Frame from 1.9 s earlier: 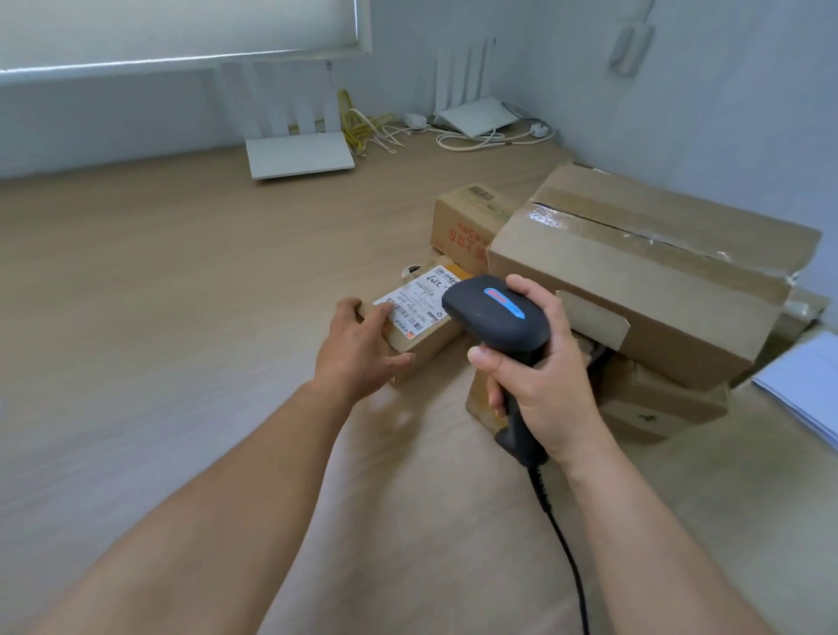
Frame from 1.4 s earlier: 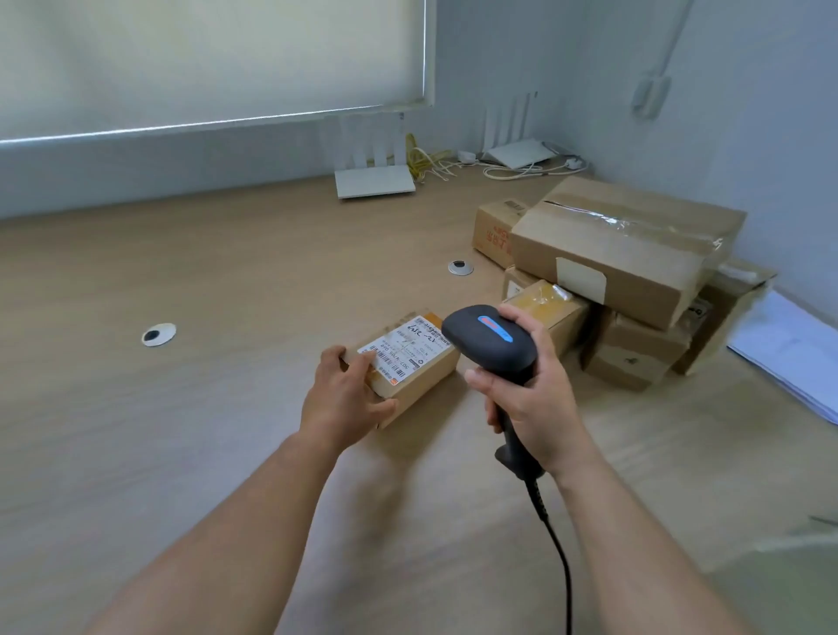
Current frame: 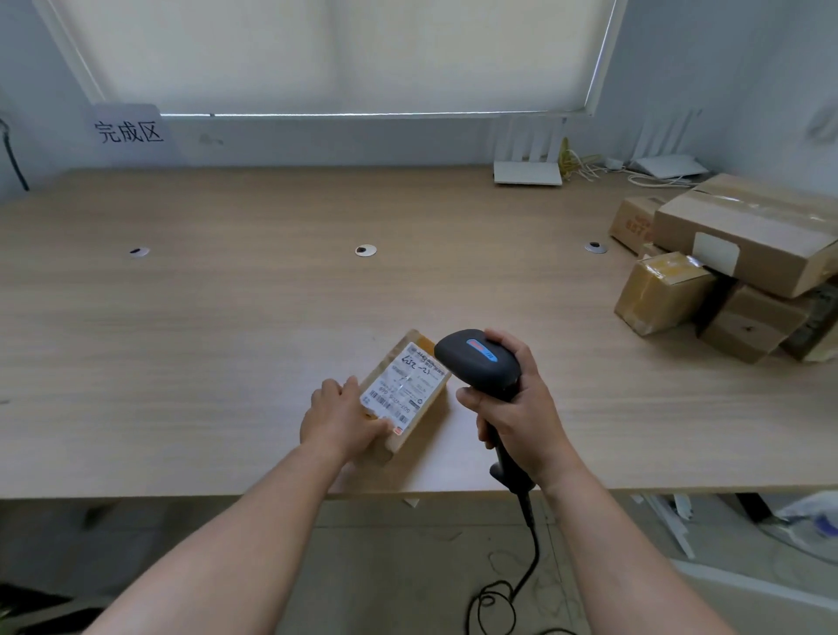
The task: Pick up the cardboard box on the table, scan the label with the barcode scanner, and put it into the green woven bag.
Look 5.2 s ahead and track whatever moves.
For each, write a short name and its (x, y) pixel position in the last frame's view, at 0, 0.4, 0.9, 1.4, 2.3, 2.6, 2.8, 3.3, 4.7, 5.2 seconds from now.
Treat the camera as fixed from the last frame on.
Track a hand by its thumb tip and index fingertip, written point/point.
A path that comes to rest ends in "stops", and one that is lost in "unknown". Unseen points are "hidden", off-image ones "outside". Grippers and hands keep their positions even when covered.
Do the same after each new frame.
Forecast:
black barcode scanner: (487, 380) (508, 383) (507, 375) (441, 379) (491, 376) (483, 371) (447, 375) (236, 393) outside outside
small cardboard box with orange tape and white label: (402, 393) (433, 416) (381, 326) (324, 281) (335, 289) (322, 315) (287, 334) (98, 369) outside outside
left hand: (391, 418)/(356, 380) (411, 437)/(394, 400) (390, 377)/(354, 333) (348, 336)/(295, 279) (363, 345)/(304, 291) (358, 370)/(283, 313) (321, 391)/(241, 337) (131, 437)/outside outside outside
right hand: (462, 395)/(481, 335) (477, 396)/(503, 337) (479, 388)/(503, 330) (415, 406)/(431, 333) (457, 403)/(481, 330) (453, 398)/(472, 323) (421, 408)/(432, 326) (213, 432)/(200, 341) outside outside

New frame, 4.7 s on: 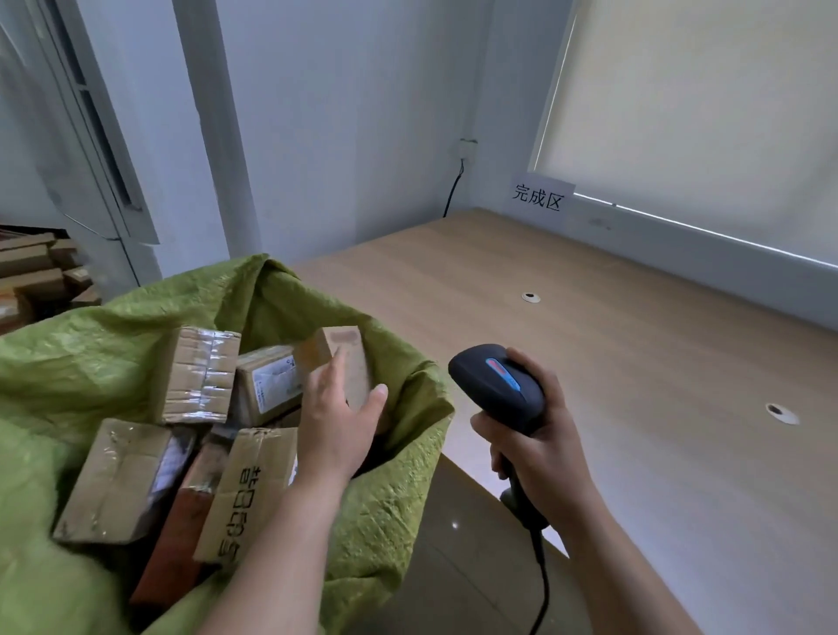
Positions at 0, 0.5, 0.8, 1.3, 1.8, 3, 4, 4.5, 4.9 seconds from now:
black barcode scanner: (504, 402) (805, 524) outside outside outside hidden hidden hidden hidden
small cardboard box with orange tape and white label: (335, 363) (362, 392) (362, 392) hidden hidden hidden hidden hidden hidden
left hand: (380, 382)/(341, 339) (620, 464)/(575, 389) (830, 551)/(770, 453) outside outside unknown
right hand: (478, 426)/(500, 355) (758, 542)/(802, 460) outside outside outside unknown

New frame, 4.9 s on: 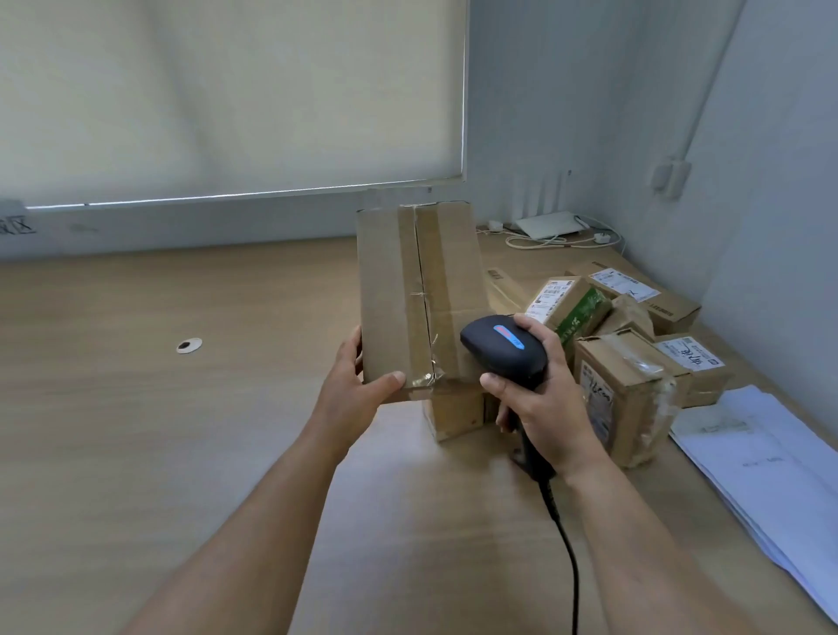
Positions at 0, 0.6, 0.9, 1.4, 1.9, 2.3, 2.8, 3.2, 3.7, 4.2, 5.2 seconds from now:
black barcode scanner: (511, 365) (174, 462) (47, 492) (11, 523) outside outside outside outside outside outside outside
large flat cardboard box: (422, 299) (142, 383) (42, 418) outside outside outside outside outside outside outside outside
left hand: (400, 374)/(371, 320) (55, 491)/(35, 428) outside outside outside outside outside outside outside outside outside
right hand: (482, 378)/(510, 318) (160, 481)/(160, 416) (42, 515)/(17, 450) outside outside outside outside outside outside outside outside

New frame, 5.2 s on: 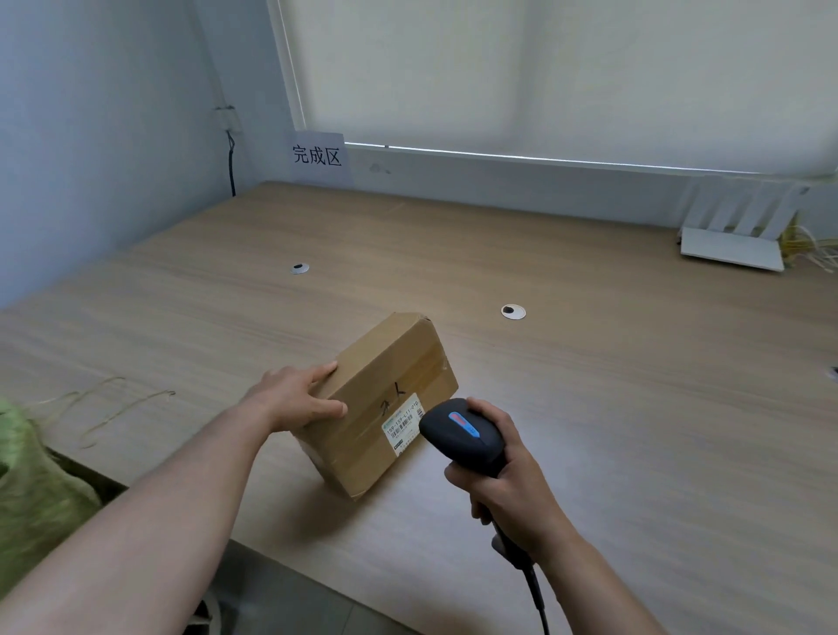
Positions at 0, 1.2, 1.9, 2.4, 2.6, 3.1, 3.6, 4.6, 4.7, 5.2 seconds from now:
black barcode scanner: (473, 450) outside outside outside outside (227, 471) (655, 539) outside outside outside
large flat cardboard box: (377, 403) outside outside outside outside outside hidden hidden hidden hidden
left hand: (345, 404)/(334, 355) outside outside outside outside (176, 442)/(108, 373) (517, 476)/(475, 390) outside outside outside
right hand: (451, 473)/(460, 402) outside outside outside outside (203, 510)/(203, 406) (595, 554)/(658, 471) outside outside outside

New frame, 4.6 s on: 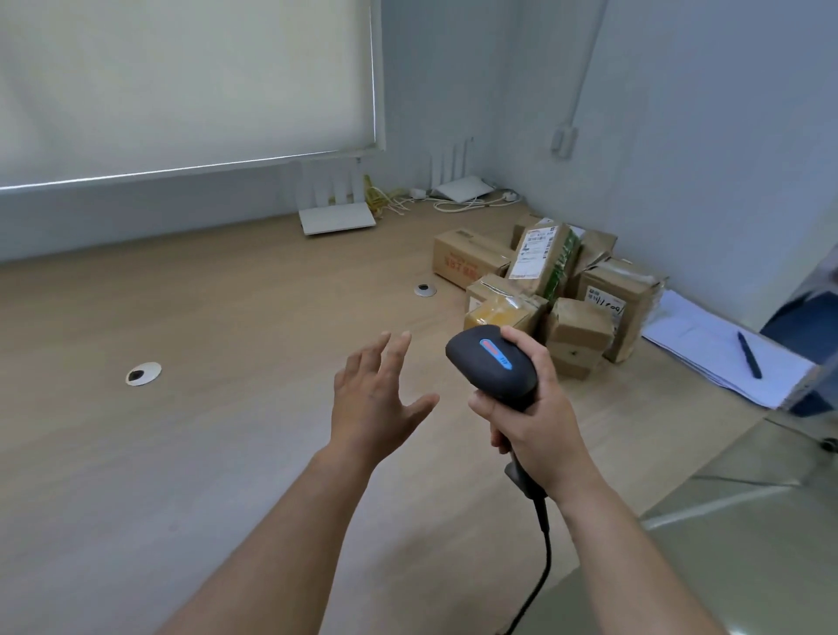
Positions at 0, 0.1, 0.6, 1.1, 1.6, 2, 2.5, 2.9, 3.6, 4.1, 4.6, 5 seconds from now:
black barcode scanner: (500, 381) (511, 368) (565, 329) (569, 336) (504, 382) (402, 448) (375, 453) (388, 442) (390, 437) (364, 483) (343, 495) (346, 491)
small cardboard box wrapped in yellow tape: (495, 317) (495, 317) (495, 317) (493, 339) (412, 391) (313, 458) (280, 490) (321, 484) (273, 475) (258, 466) stops
left hand: (435, 386)/(402, 321) (449, 371)/(421, 309) (515, 331)/(495, 286) (507, 335)/(491, 301) (424, 395)/(384, 350) (315, 479)/(251, 455) (289, 516)/(204, 523) (320, 518)/(276, 480) (278, 504)/(252, 460) (238, 523)/(212, 466) (236, 522)/(214, 459) (241, 515)/(212, 456)
right hand: (472, 398)/(498, 329) (482, 384)/(509, 319) (544, 342)/(564, 294) (551, 348)/(565, 304) (482, 399)/(498, 342) (380, 470)/(391, 401) (352, 479)/(361, 406) (366, 468)/(374, 396) (371, 466)/(371, 393) (348, 516)/(338, 443) (332, 529)/(314, 457) (333, 526)/(316, 452)

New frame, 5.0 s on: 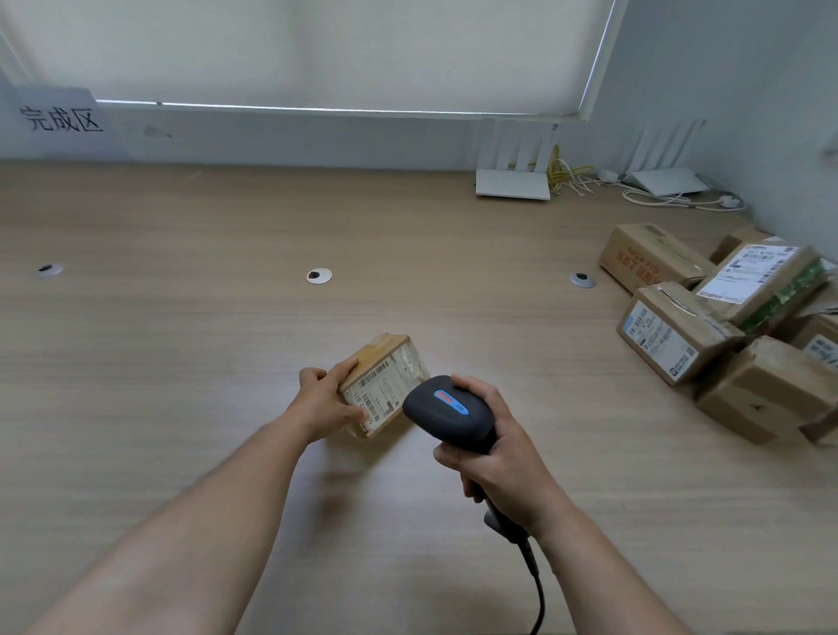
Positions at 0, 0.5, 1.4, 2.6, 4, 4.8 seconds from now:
black barcode scanner: (460, 428) (441, 426) (286, 630) hidden outside (537, 520)
small cardboard box wrapped in yellow tape: (382, 384) (365, 383) (168, 533) hidden hidden hidden
left hand: (361, 412)/(353, 357) (351, 416)/(329, 359) (171, 607)/(83, 527) unknown
right hand: (438, 453)/(447, 381) (415, 454)/(430, 376) outside/(248, 572) unknown

